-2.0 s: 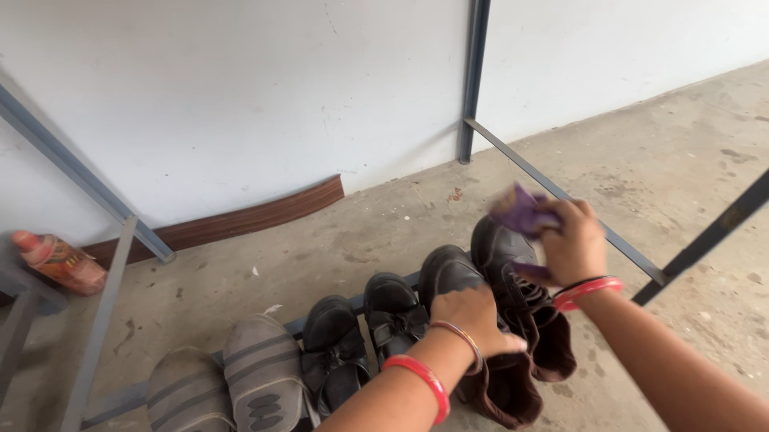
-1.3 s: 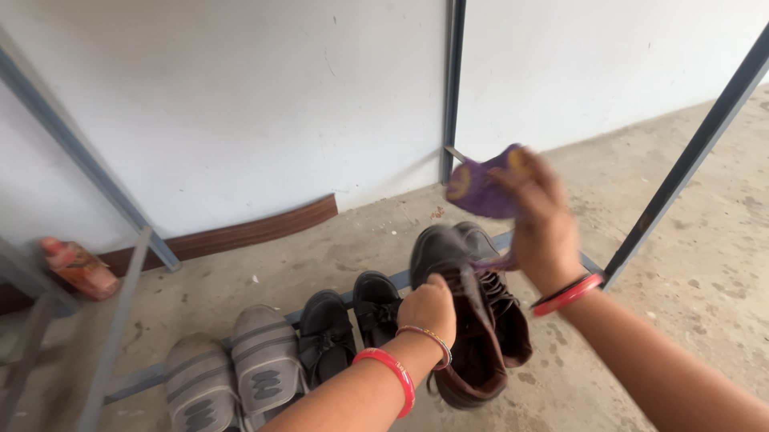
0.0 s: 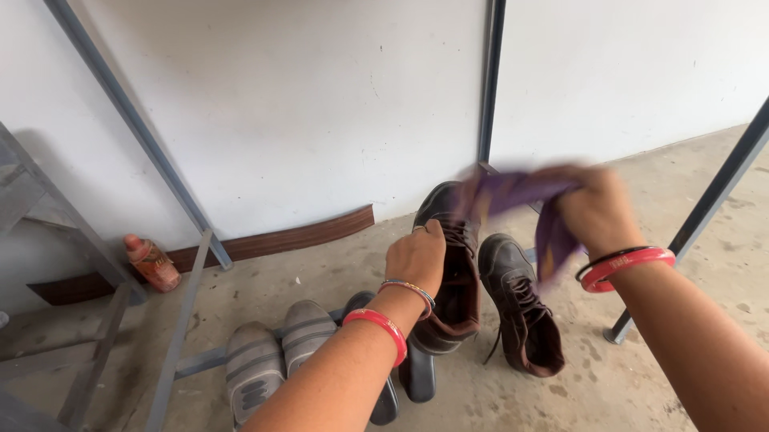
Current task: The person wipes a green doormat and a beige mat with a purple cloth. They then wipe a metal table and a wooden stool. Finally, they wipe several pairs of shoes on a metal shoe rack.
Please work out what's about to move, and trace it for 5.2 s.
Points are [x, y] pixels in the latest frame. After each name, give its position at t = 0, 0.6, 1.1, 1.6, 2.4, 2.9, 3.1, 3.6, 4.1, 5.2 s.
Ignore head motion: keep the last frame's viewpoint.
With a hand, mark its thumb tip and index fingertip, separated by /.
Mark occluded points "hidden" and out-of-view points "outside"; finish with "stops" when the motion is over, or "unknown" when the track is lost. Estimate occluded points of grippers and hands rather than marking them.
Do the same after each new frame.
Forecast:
purple patterned cloth: [523, 198] [530, 313] [524, 324] [525, 251] [535, 317] [563, 367] [559, 370] [606, 349] [617, 323] [584, 189]
dark brown lace-up shoe: [449, 266] [490, 250] [478, 261] [451, 284] [460, 277] [467, 296] [470, 303] [499, 295] [502, 298] [516, 280]
dark brown lace-up shoe: [521, 306] [521, 306] [521, 306] [521, 306] [521, 306] [521, 299] [519, 300] [571, 279] stops
left hand: [432, 244]/[431, 236] [462, 237]/[465, 229] [454, 274]/[475, 277] [437, 276]/[453, 279] [437, 273]/[444, 275] [450, 308]/[458, 304] [453, 318]/[460, 311] [498, 317]/[493, 311] [496, 318]/[494, 311] [526, 307]/[526, 307]
right hand: [570, 197]/[540, 179] [497, 256]/[510, 233] [493, 268]/[494, 235] [510, 215]/[516, 192] [521, 285]/[517, 290] [534, 325]/[546, 312] [541, 315]/[542, 311] [598, 298]/[598, 292] [600, 287]/[589, 270] [614, 211]/[605, 208]

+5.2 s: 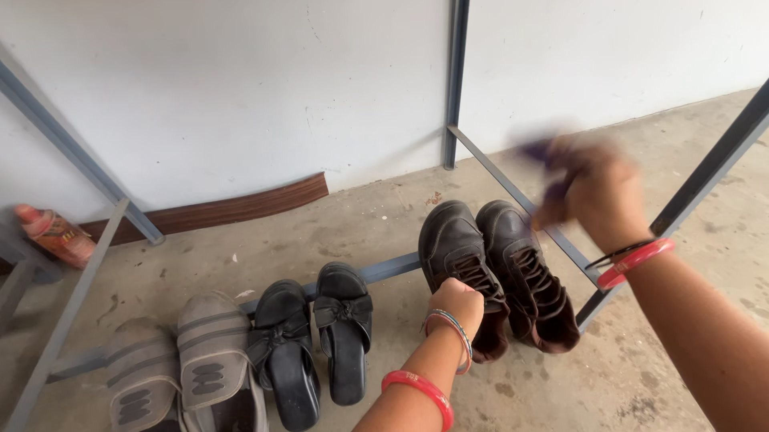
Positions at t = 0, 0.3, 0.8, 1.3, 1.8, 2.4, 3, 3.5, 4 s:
purple patterned cloth: [550, 162] [533, 292] [402, 253] [355, 260] [400, 262] [356, 417] [333, 267] [292, 315] [313, 337]
dark brown lace-up shoe: [463, 270] [460, 276] [413, 286] stops
black sandal with bow: [285, 353] [285, 353] [292, 365] [297, 356] [320, 350] [319, 316] [294, 298] [272, 259] [257, 261]
black sandal with bow: [344, 330] [344, 330] [344, 330] [333, 341] [399, 340] [366, 382] stops
left hand: [473, 300]/[475, 299] [449, 304]/[445, 294] [327, 316]/[310, 283] [283, 346]/[288, 321] [320, 338]/[320, 322] [315, 306]/[307, 286] [286, 259]/[282, 277] [276, 241]/[280, 247] [258, 220]/[254, 226]
right hand: [582, 190]/[573, 186] [516, 260]/[517, 254] [398, 272]/[399, 238] [369, 315]/[357, 291] [425, 308]/[415, 284] [375, 351]/[352, 347] [350, 258]/[327, 251] [322, 344]/[292, 298] [360, 324]/[316, 300]

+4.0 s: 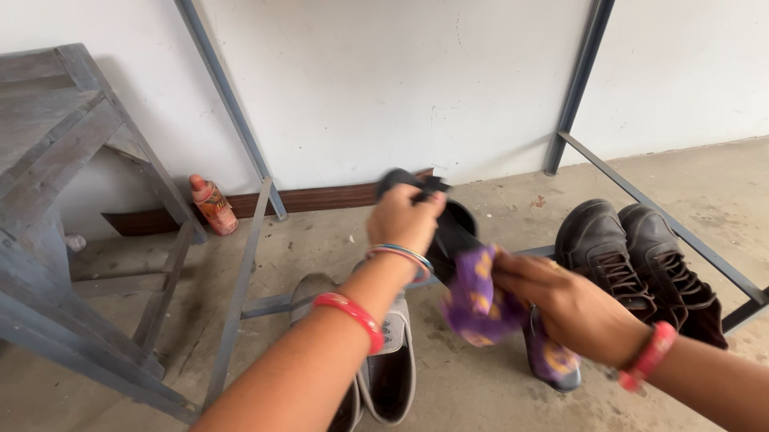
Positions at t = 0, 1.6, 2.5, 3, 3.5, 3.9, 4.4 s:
purple patterned cloth: [487, 302] [572, 367] [597, 299] [639, 159] [695, 129] [662, 271] [558, 252]
black sandal with bow: [442, 230] [491, 270] [503, 305] [512, 319] stops
black sandal with bow: [547, 348] [547, 348] [547, 348] [551, 319] [590, 270] [570, 255] [550, 203]
left hand: [445, 196]/[429, 202] [487, 251]/[468, 234] [498, 294]/[485, 268] [536, 306]/[530, 284] [559, 262]/[548, 218] [540, 237]/[513, 196] [516, 188]/[478, 165]
right hand: [532, 296]/[494, 270] [560, 331]/[547, 348] [614, 252]/[595, 256] [693, 179]/[677, 154] [766, 152]/[739, 114] [646, 226]/[624, 241] [624, 268]/[575, 233]

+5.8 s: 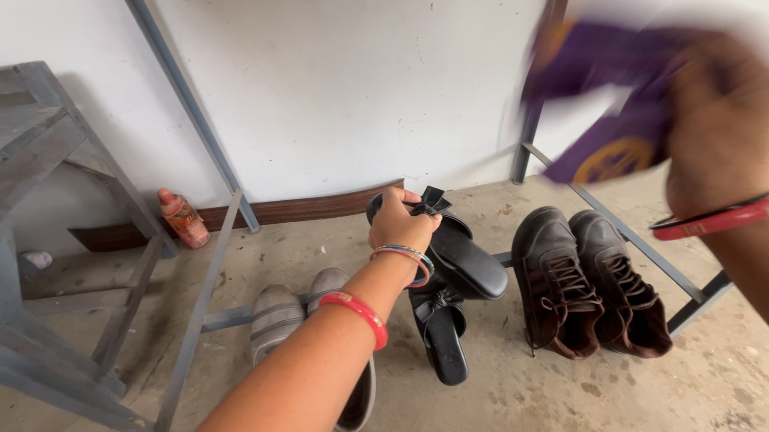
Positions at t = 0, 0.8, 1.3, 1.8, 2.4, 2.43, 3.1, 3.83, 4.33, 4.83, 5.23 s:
purple patterned cloth: [607, 102] [577, 331] [618, 302] [607, 309] [542, 344] [540, 345] [540, 338] [512, 299] [336, 244] [330, 379] [323, 167]
black sandal with bow: [440, 326] [440, 326] [440, 326] [440, 326] [445, 313] [444, 314] [468, 324] [460, 312] [447, 324] stops
black sandal with bow: [445, 242] [459, 240] [527, 291] [521, 298] [500, 298] [498, 299] [487, 288] [340, 402] stops
grey striped slip-on shoe: [276, 324] [276, 324] [276, 324] [276, 324] [276, 324] [276, 324] [276, 324] [276, 324] [276, 324] [298, 371] [302, 355]
left hand: [437, 221]/[412, 202] [445, 214]/[418, 199] [514, 280]/[501, 256] [500, 301]/[500, 272] [436, 324]/[434, 281] [436, 320]/[434, 283] [456, 312]/[454, 297] [447, 274]/[443, 263] [285, 227]/[300, 221] [279, 308]/[284, 308] [280, 361]/[294, 362]
right hand: [664, 89]/[646, 84] [550, 301]/[531, 322] [606, 255]/[602, 266] [599, 261]/[592, 270] [508, 307]/[508, 283] [508, 306]/[509, 284] [511, 298]/[516, 283] [491, 264]/[496, 239] [366, 252]/[333, 239] [315, 326]/[327, 325] [303, 227]/[285, 202]

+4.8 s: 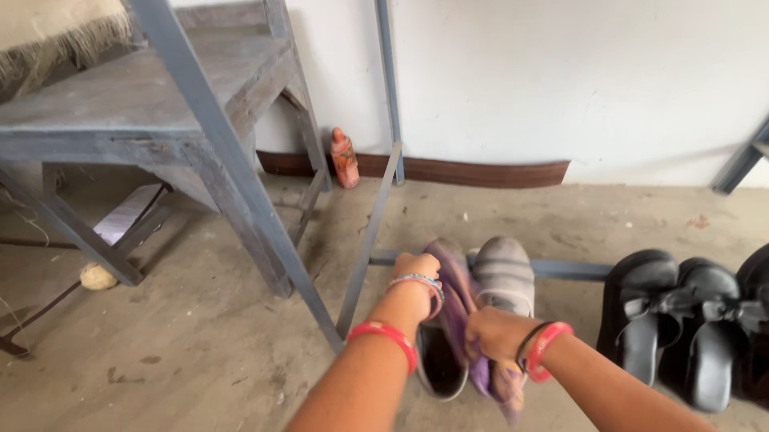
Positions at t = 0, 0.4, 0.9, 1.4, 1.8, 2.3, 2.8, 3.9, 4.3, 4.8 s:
purple patterned cloth: [478, 342] [571, 122] [518, 189] [507, 255] [525, 322] [565, 331] [564, 321] [645, 168] [586, 343] [607, 189]
grey striped slip-on shoe: [442, 324] [442, 310] [444, 308] [450, 255] [462, 252] [404, 283] [405, 298] [409, 316] stops
grey striped slip-on shoe: [503, 294] [503, 294] [503, 294] [503, 294] [503, 294] [503, 294] [503, 294] [511, 270] [501, 266] [585, 259]
left hand: [430, 259]/[431, 261] [419, 309]/[429, 313] [430, 291]/[439, 309] [439, 245]/[441, 254] [451, 251]/[441, 237] [391, 276]/[398, 290] [414, 298]/[422, 307] [485, 264]/[492, 267] [480, 253]/[487, 258] [599, 244]/[604, 242]
right hand: [471, 287]/[481, 290] [520, 184]/[509, 154] [549, 200]/[529, 176] [537, 252]/[521, 247] [554, 298]/[532, 305] [577, 288]/[556, 293] [577, 279]/[557, 283] [681, 209]/[668, 198] [608, 297]/[576, 304] [630, 228]/[610, 214]

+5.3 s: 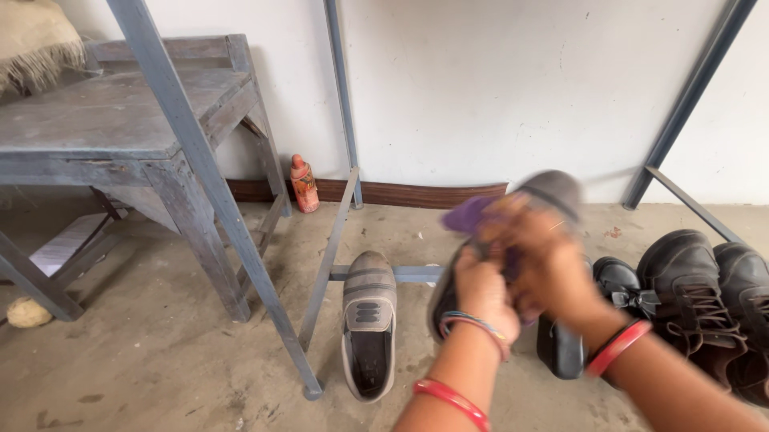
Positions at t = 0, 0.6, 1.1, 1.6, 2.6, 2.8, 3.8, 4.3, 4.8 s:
purple patterned cloth: [487, 222] [549, 187] [545, 199] [564, 253] [543, 263] [523, 261] [528, 227] [308, 121] [279, 285]
grey striped slip-on shoe: [369, 324] [369, 324] [369, 324] [369, 324] [369, 324] [369, 313] [437, 297] [408, 305] [408, 305]
grey striped slip-on shoe: [511, 246] [517, 257] [503, 251] [461, 290] [485, 314] stops
left hand: [492, 237]/[507, 228] [512, 230]/[513, 225] [481, 233]/[477, 226] [437, 291]/[451, 296] [417, 302]/[413, 313] [371, 311]/[345, 337] [442, 292]/[438, 300] [218, 159]/[198, 155] [201, 179]/[230, 192]
right hand: [524, 252]/[501, 229] [572, 207]/[553, 188] [571, 236]/[553, 201] [589, 242]/[562, 222] [553, 243]/[531, 233] [525, 238]/[508, 234] [568, 217]/[543, 206] [327, 124]/[317, 95] [301, 260]/[285, 263]

